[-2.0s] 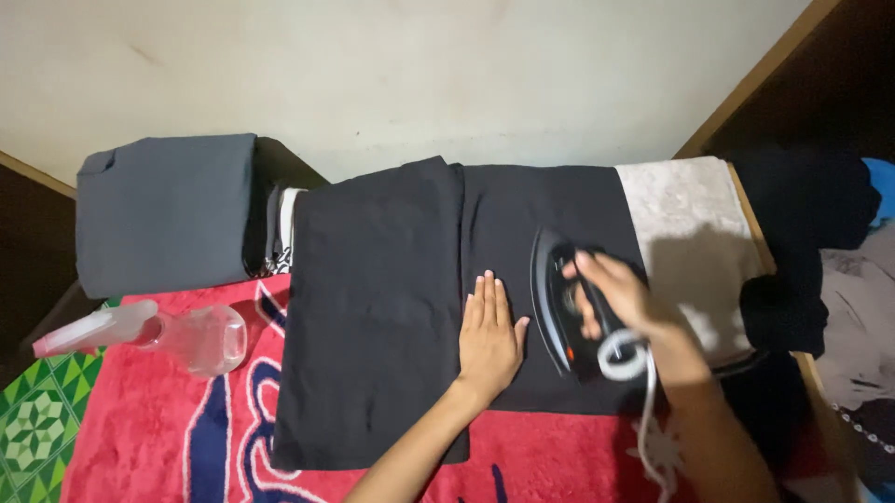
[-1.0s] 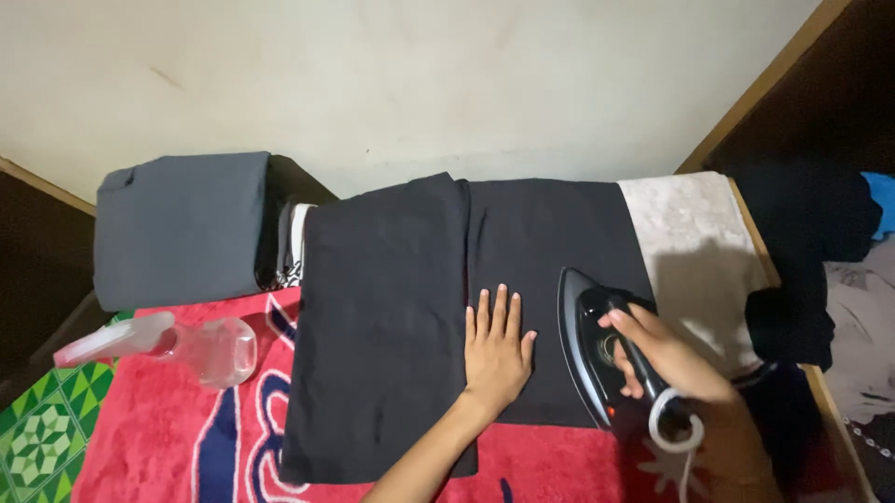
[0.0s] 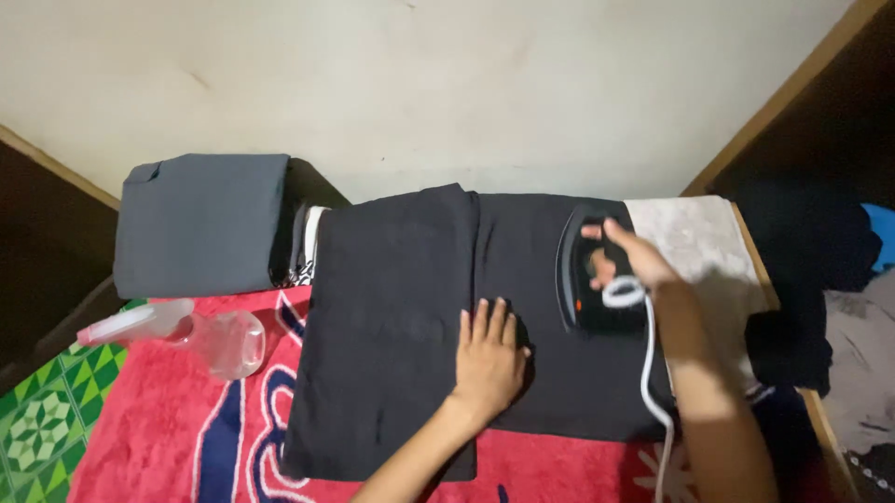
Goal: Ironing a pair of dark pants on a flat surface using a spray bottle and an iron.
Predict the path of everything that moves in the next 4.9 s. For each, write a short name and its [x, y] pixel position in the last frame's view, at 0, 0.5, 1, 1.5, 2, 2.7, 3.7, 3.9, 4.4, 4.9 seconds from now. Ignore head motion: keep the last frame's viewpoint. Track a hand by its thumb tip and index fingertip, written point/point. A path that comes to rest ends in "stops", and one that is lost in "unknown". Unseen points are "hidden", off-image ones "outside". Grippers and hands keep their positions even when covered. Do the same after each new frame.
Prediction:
black iron with white cord: [597, 272] [547, 332] [435, 368] [451, 254] [430, 354] [412, 244] [377, 279] [377, 259] [370, 360] [368, 283]
left hand: [524, 348]/[509, 308] [454, 305]/[435, 278] [365, 315]/[342, 290] [349, 315]/[333, 295] [337, 307]/[324, 294] [339, 307]/[329, 301] [337, 306]/[332, 302] stops
right hand: [609, 221]/[582, 236] [547, 300]/[535, 301] [422, 341]/[425, 346] [443, 195]/[439, 208] [416, 323]/[403, 337] [399, 185]/[398, 205] [357, 228]/[356, 248] [355, 203]/[358, 223] [350, 329]/[348, 349] [342, 233]/[345, 253]

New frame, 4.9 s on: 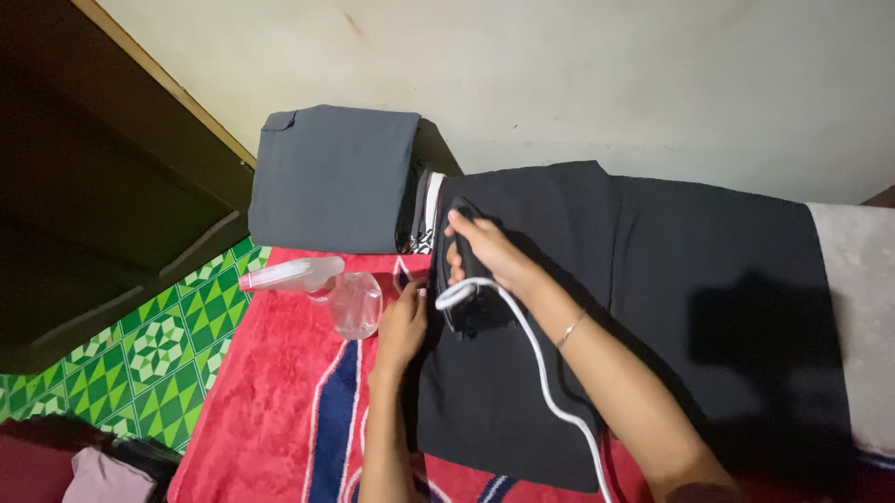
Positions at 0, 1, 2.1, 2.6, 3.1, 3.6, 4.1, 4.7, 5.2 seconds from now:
black iron with white cord: [471, 272] [473, 248] [443, 385] [462, 286] [444, 396] [487, 258] [484, 391] [535, 281] [540, 377]
left hand: [422, 291]/[422, 284] [428, 293]/[419, 286] [398, 331]/[402, 334] [400, 314]/[406, 315] [394, 328]/[408, 308] [399, 314]/[403, 307] [411, 303]/[420, 292] [451, 314]/[446, 291] [463, 315]/[442, 280]
right hand: [453, 214]/[451, 235] [454, 181]/[449, 206] [430, 353]/[420, 374] [455, 224]/[446, 243] [430, 365]/[416, 383] [476, 197]/[478, 215] [471, 365]/[475, 379] [532, 221]/[523, 237] [534, 347]/[515, 351]

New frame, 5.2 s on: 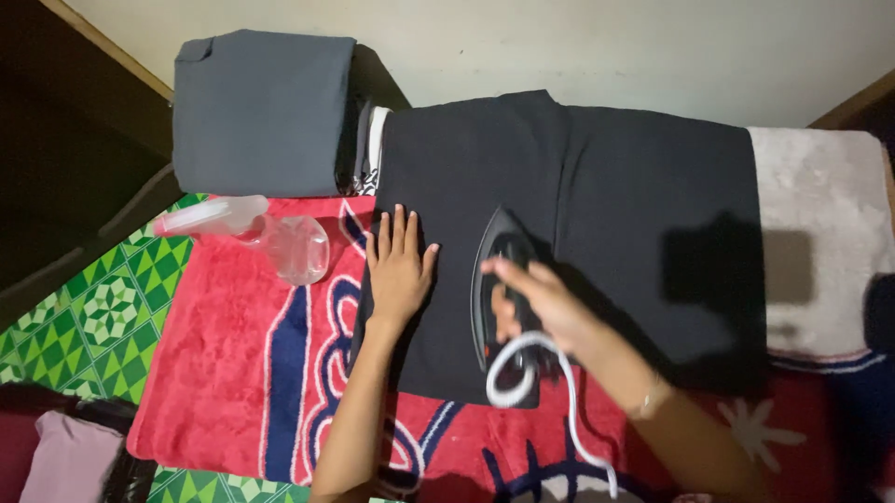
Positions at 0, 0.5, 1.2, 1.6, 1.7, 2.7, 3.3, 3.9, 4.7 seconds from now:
black iron with white cord: [509, 293] [515, 263] [513, 147] [505, 175] [500, 199] [486, 152] [435, 158] [424, 283] [424, 305]
left hand: [433, 246]/[409, 213] [434, 247]/[411, 214] [433, 248]/[409, 215] [434, 246]/[409, 214] [434, 244]/[405, 212] [402, 257]/[390, 253] [406, 271]/[394, 262] [371, 270]/[376, 284] [368, 266]/[374, 283]
right hand: [502, 265]/[485, 272] [515, 221]/[500, 233] [526, 59]/[505, 90] [519, 92]/[496, 122] [503, 126]/[484, 158] [492, 69]/[479, 104] [434, 71]/[421, 106] [422, 232]/[404, 260] [405, 269]/[397, 293]

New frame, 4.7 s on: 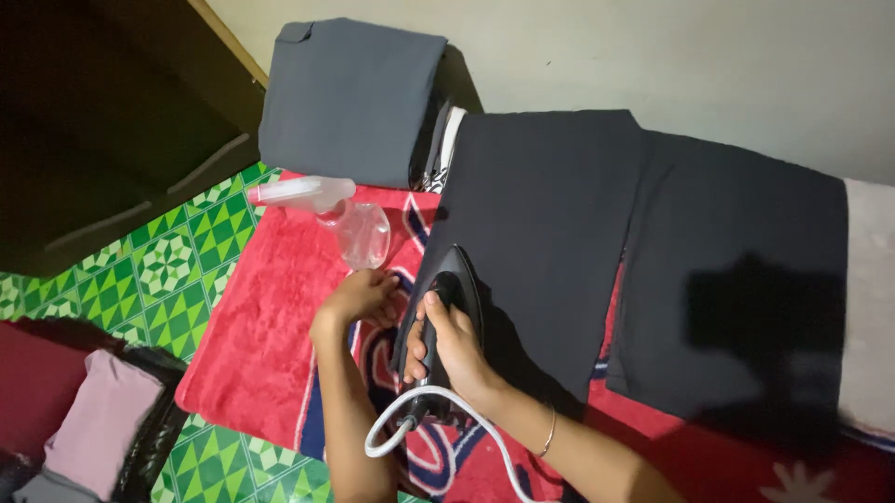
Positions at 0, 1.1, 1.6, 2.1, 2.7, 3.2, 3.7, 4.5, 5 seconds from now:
black iron with white cord: [445, 333] [530, 338] [570, 184] [562, 209] [513, 333] [533, 162] [505, 305] [489, 184] [487, 181]
left hand: [394, 279]/[397, 296] [468, 256]/[471, 236] [487, 263]/[463, 227] [473, 257]/[460, 228] [441, 244]/[447, 231] [443, 248]/[444, 229] [424, 245]/[431, 229] [438, 253]/[440, 226] [470, 262]/[449, 227]
right hand: [431, 293]/[420, 316] [541, 297]/[523, 307] [601, 102]/[574, 123] [585, 129]/[559, 157] [512, 285]/[492, 311] [550, 75]/[536, 107] [490, 251]/[479, 280] [474, 103]/[470, 135] [459, 105]/[470, 133]

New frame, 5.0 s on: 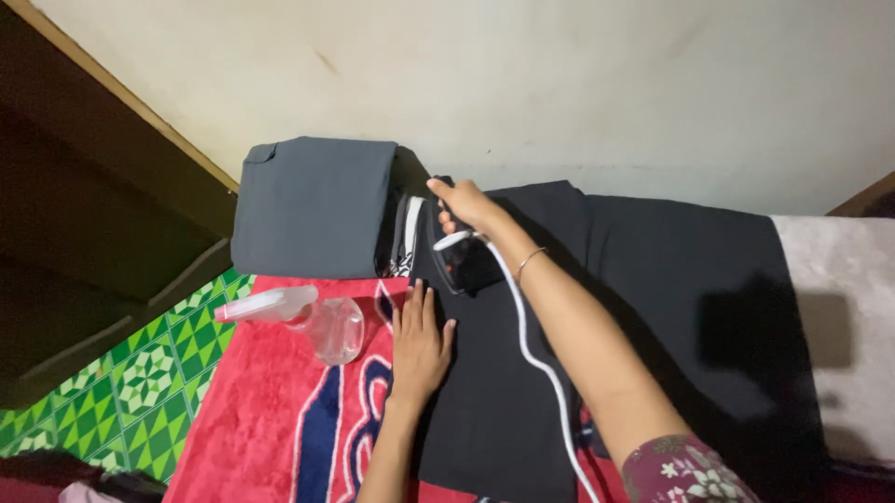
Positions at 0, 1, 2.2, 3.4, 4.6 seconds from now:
black iron with white cord: [461, 245] [541, 268] [781, 389] outside hidden
black pants: [587, 338] [587, 338] [587, 338] [587, 338] [746, 283]
left hand: [453, 322]/[429, 291] [448, 326]/[425, 294] [430, 332]/[426, 315] [596, 402]/[606, 389] [768, 237]/[803, 226]
right hand: [429, 181]/[442, 204] [528, 197]/[529, 223] [784, 385]/[778, 370] outside outside

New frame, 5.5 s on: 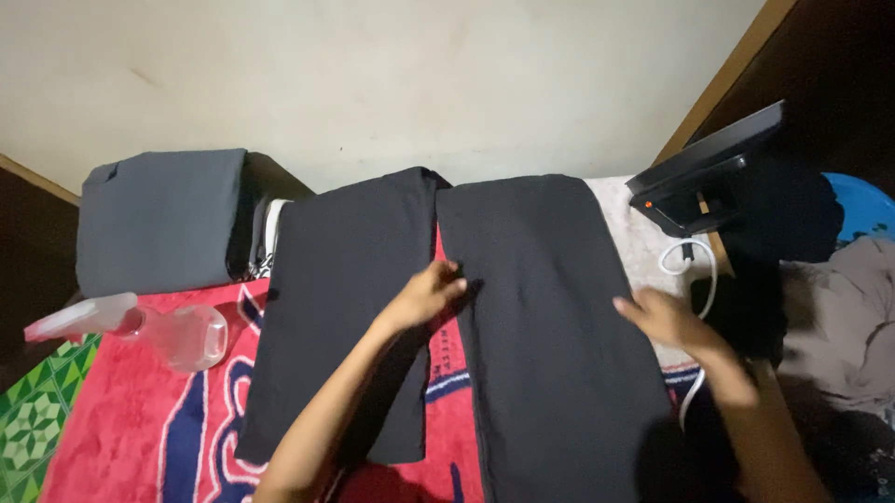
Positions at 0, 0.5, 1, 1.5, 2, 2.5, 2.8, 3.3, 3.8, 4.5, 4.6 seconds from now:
black pants: [459, 321] [444, 313] [456, 307] [419, 232] [452, 311] [446, 307] [446, 295] [435, 263] [444, 297] [440, 260] [443, 250]
left hand: [462, 283]/[453, 267] [410, 300]/[396, 274] [288, 347]/[274, 356] [164, 209]/[182, 195] [259, 451]/[254, 458] [322, 249]/[286, 252] [316, 199]/[297, 218] [277, 186]/[291, 186] [269, 295]/[277, 285] [258, 177]/[275, 178] [231, 179]/[242, 172]
right hand: [620, 307]/[638, 309] [577, 232]/[579, 215] [402, 315]/[430, 316] [424, 192]/[402, 172] [404, 408]/[433, 405] [549, 211]/[555, 202] [549, 175]/[568, 194] [577, 154]/[569, 159] [607, 284]/[607, 272] [591, 172]/[573, 176] [642, 182]/[626, 179]

